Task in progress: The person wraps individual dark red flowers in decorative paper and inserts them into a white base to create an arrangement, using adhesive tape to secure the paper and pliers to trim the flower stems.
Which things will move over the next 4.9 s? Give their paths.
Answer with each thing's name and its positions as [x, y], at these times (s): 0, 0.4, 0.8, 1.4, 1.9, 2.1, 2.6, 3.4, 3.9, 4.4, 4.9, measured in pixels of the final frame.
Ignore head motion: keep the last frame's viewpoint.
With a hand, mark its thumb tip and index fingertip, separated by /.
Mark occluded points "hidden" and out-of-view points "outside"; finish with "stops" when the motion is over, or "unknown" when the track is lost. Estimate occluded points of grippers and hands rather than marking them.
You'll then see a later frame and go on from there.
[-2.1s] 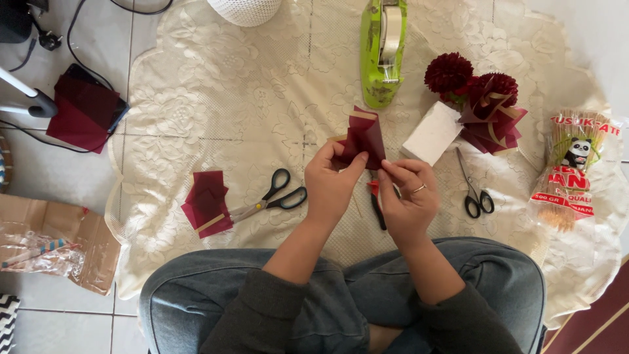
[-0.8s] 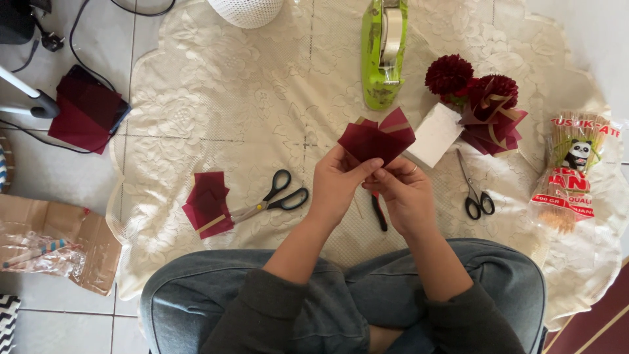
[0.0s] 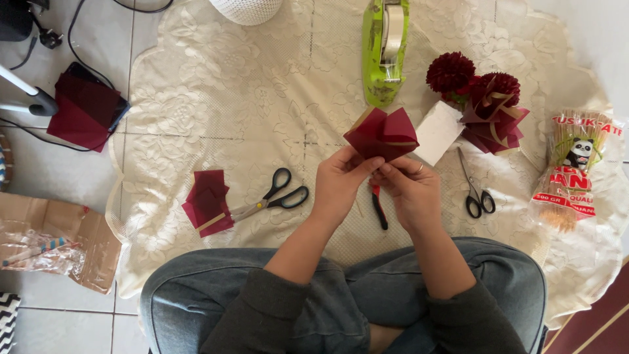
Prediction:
folded burgundy paper cone with gold trim: [381, 135] [374, 138] [375, 141] [279, 100] [331, 119] [332, 119] [338, 120] [363, 129] [366, 127] [369, 134] [373, 132]
short wooden skewer: hidden hidden hidden hidden [392, 152] [392, 151] [387, 167] [376, 175] [376, 176] [373, 184] [372, 183]
left hand: [385, 159]/[377, 152] [376, 156]/[370, 153] [379, 158]/[372, 148] [300, 115]/[287, 104] [347, 132]/[340, 134] [349, 133]/[342, 135] [353, 137]/[347, 138] [372, 150]/[365, 138] [374, 153]/[366, 143] [373, 151]/[364, 145] [376, 154]/[368, 139]
right hand: [385, 166]/[387, 162] [379, 170]/[382, 165] [378, 170]/[380, 168] [357, 198]/[360, 200] [398, 155]/[404, 152] [406, 157]/[409, 152] [389, 161]/[394, 139] [379, 169]/[380, 159] [377, 170]/[381, 162] [370, 176]/[379, 160] [377, 171]/[380, 159]

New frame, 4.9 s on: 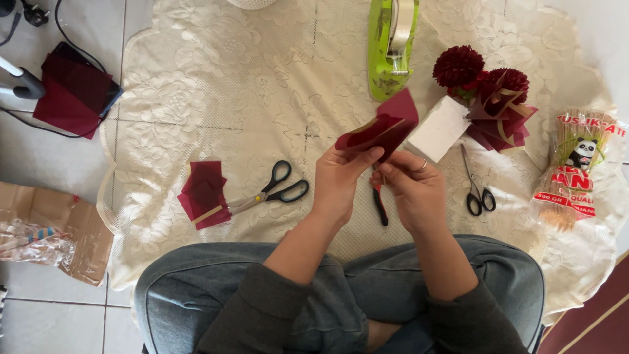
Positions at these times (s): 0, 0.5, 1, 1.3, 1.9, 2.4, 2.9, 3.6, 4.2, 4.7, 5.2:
folded burgundy paper cone with gold trim: [381, 128] [370, 125] [365, 123] [371, 123] [377, 129] [385, 130] [367, 116] [367, 115] [347, 109] stops
short wooden skewer: [377, 180] [376, 180] [375, 180] [381, 180] hidden hidden [379, 162] [378, 171] [365, 168] stops
left hand: [384, 150]/[376, 135] [379, 150]/[367, 132] [381, 152]/[350, 127] [383, 152]/[354, 124] [386, 155]/[365, 131] [392, 164]/[383, 148] [380, 149]/[367, 140] [383, 148]/[371, 141] [365, 141]/[357, 126] stops
right hand: [383, 168]/[386, 156] [378, 169]/[382, 154] [380, 168]/[380, 155] [382, 168]/[382, 155] [381, 168]/[389, 153] [389, 165]/[415, 153] [378, 167]/[390, 156] [381, 169]/[395, 162] [409, 73]/[414, 76] [398, 60]/[402, 69] [397, 87]/[402, 91]

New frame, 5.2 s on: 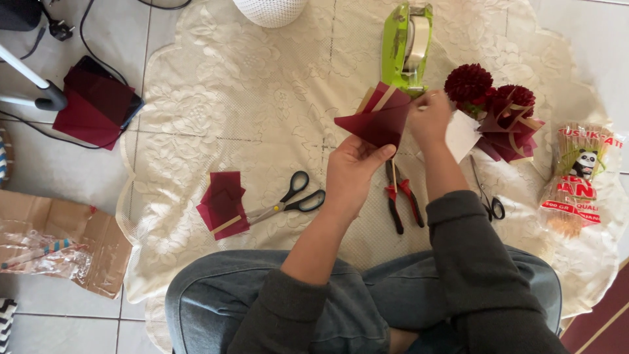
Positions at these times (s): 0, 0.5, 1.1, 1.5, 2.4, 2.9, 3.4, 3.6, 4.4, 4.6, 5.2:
folded burgundy paper cone with gold trim: [377, 116] [390, 126] [406, 143] [413, 146] [416, 152] [415, 151] [419, 156] [419, 162] [430, 142] [433, 147] [449, 174]
short wooden skewer: [394, 174] [402, 182] [415, 191] [419, 199] [425, 208] [428, 203] [433, 212] [435, 215] hidden hidden [460, 228]
left hand: [395, 147]/[385, 136] [406, 157]/[395, 143] [416, 172]/[408, 159] [424, 175]/[415, 170] [431, 184]/[425, 180] [428, 178]/[418, 175] [432, 185]/[427, 183] [438, 195]/[435, 191] [443, 189]/[415, 142] [436, 187]/[415, 145] [448, 207]/[446, 168]
right hand: [412, 100]/[416, 104] [430, 175]/[427, 152] [422, 186]/[451, 126] [416, 190]/[443, 127] [423, 199]/[410, 168] [422, 192]/[422, 145] [422, 199]/[427, 140] [424, 207]/[413, 165] [427, 189]/[487, 149] [425, 192]/[475, 146] [443, 216]/[435, 194]

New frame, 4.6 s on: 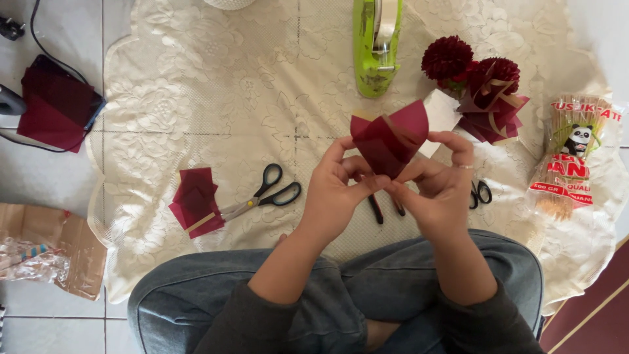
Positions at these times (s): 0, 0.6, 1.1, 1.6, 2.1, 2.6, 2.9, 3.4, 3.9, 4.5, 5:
folded burgundy paper cone with gold trim: [389, 139] [404, 169] [371, 141] [357, 148] [359, 165] [387, 148] [381, 147] [373, 143] [374, 139] [392, 143] [374, 135]
short wooden skewer: hidden [416, 228] [393, 183] [393, 202] [393, 221] [393, 219] [393, 217] [392, 215] hidden hidden hidden
left hand: [392, 183]/[371, 137] [402, 206]/[398, 163] [404, 193]/[374, 153] [380, 180]/[365, 148] [385, 201]/[376, 157] [356, 155]/[358, 135] [392, 183]/[375, 151] [386, 184]/[372, 151] [402, 193]/[374, 148] [392, 183]/[368, 134] [386, 173]/[378, 168]
right hand: [384, 188]/[435, 135] [402, 214]/[392, 190] [395, 175]/[454, 145] [375, 184]/[413, 149] [387, 205]/[377, 169] [375, 196]/[399, 146] [378, 187]/[414, 146] [386, 191]/[382, 176] [389, 184]/[414, 159] [377, 192]/[386, 183] [374, 178]/[387, 172]

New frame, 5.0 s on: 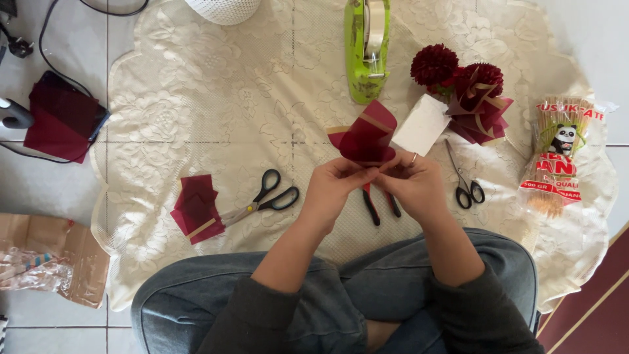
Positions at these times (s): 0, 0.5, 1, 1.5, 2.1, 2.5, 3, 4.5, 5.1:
folded burgundy paper cone with gold trim: [366, 137] [332, 115] [322, 118] [302, 120] [329, 126] [333, 129] [352, 123] [356, 127] [361, 121]
white foam block with dark red flowers: [422, 126] [418, 129] [426, 125] [361, 148] [340, 179] [338, 184] [339, 183] [343, 181] [335, 181]
left hand: [378, 172]/[371, 167] [356, 158]/[350, 149] [350, 153]/[344, 144] [336, 153]/[330, 146] [327, 153]/[322, 147] [320, 150]/[319, 155] [323, 147]/[328, 159] [325, 153]/[334, 148] [328, 145]/[329, 141]
right hand: [367, 177]/[379, 172] [405, 138]/[433, 145] [416, 133]/[424, 139] [355, 181]/[370, 149] [334, 201]/[339, 146] [331, 202]/[338, 145] [328, 197]/[336, 147] [337, 195]/[335, 167] [334, 202]/[334, 167]

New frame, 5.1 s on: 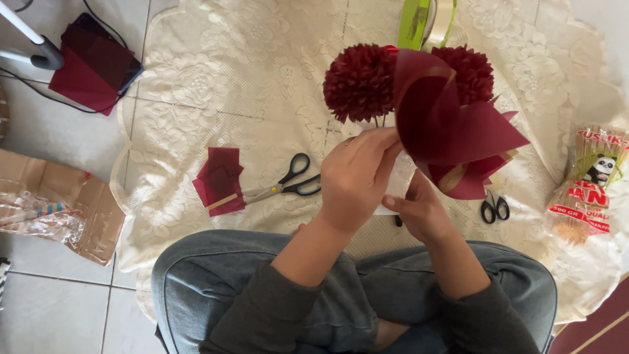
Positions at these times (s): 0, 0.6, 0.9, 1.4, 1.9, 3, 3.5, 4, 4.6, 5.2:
folded burgundy paper cone with gold trim: [447, 116] [457, 119] [456, 119] [457, 116] [461, 118] [444, 130] [417, 156] [426, 142] [424, 127] [396, 95]
white foam block with dark red flowers: [397, 175] [400, 175] [400, 175] [398, 176] [400, 176] [406, 179] [410, 113] [379, 131] [408, 181] [405, 168]
left hand: [403, 136]/[406, 132] [411, 137]/[414, 134] [408, 137]/[413, 138] [409, 135]/[416, 132] [408, 136]/[415, 134] [413, 144]/[412, 144] [402, 159]/[395, 164] [419, 156]/[403, 170] [412, 155]/[412, 152] [408, 136]/[400, 135]
right hand: [376, 196]/[381, 160] [381, 196]/[382, 154] [386, 195]/[388, 149] [381, 197]/[382, 147] [380, 196]/[382, 149] [387, 192]/[397, 150] [377, 192]/[386, 153] [376, 185]/[385, 146] [378, 186]/[388, 148] [378, 193]/[389, 152]

